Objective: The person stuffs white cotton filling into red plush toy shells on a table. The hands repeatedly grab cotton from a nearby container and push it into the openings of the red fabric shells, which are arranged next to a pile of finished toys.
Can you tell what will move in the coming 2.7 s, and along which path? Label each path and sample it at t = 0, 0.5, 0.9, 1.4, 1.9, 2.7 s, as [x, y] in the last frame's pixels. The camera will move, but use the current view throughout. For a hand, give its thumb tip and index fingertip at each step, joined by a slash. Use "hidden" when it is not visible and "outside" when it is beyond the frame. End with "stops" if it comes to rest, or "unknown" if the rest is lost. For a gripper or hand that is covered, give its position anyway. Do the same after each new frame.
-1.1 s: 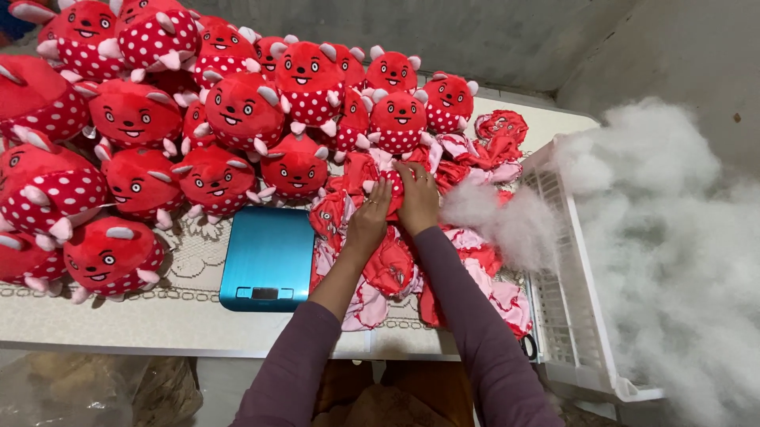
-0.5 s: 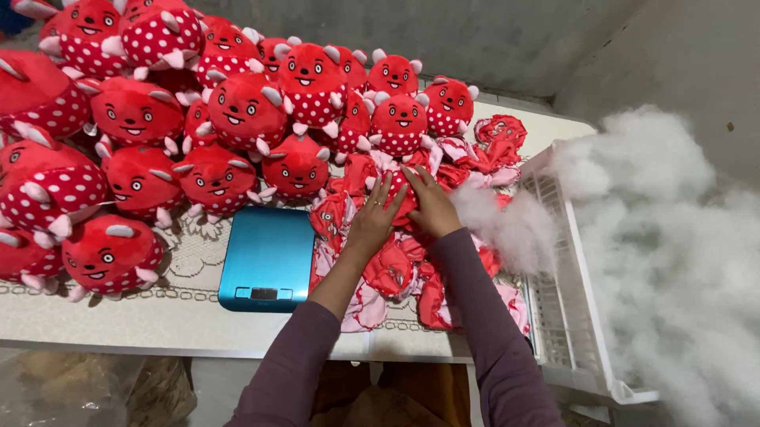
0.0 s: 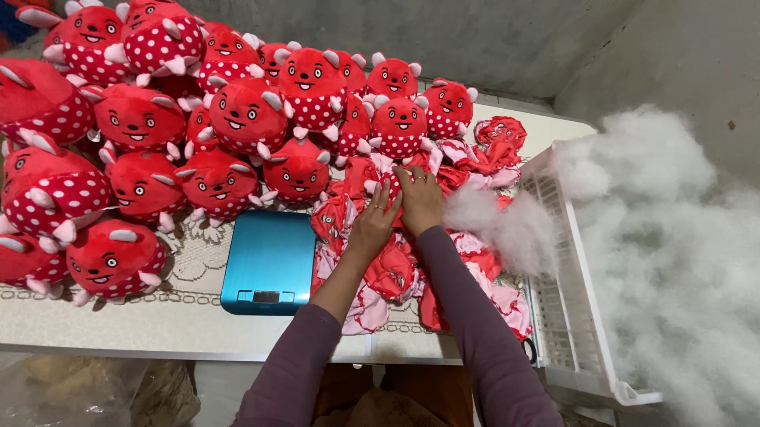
left hand: [388, 219]/[401, 194] [381, 209]/[391, 185] [376, 212]/[392, 184] [375, 214]/[388, 181] [378, 218]/[395, 192] [371, 218]/[385, 184]
right hand: [404, 195]/[396, 168] [403, 197]/[391, 168] [403, 209]/[389, 172] [411, 204]/[411, 201] [399, 192]/[394, 168] [407, 197]/[391, 168]

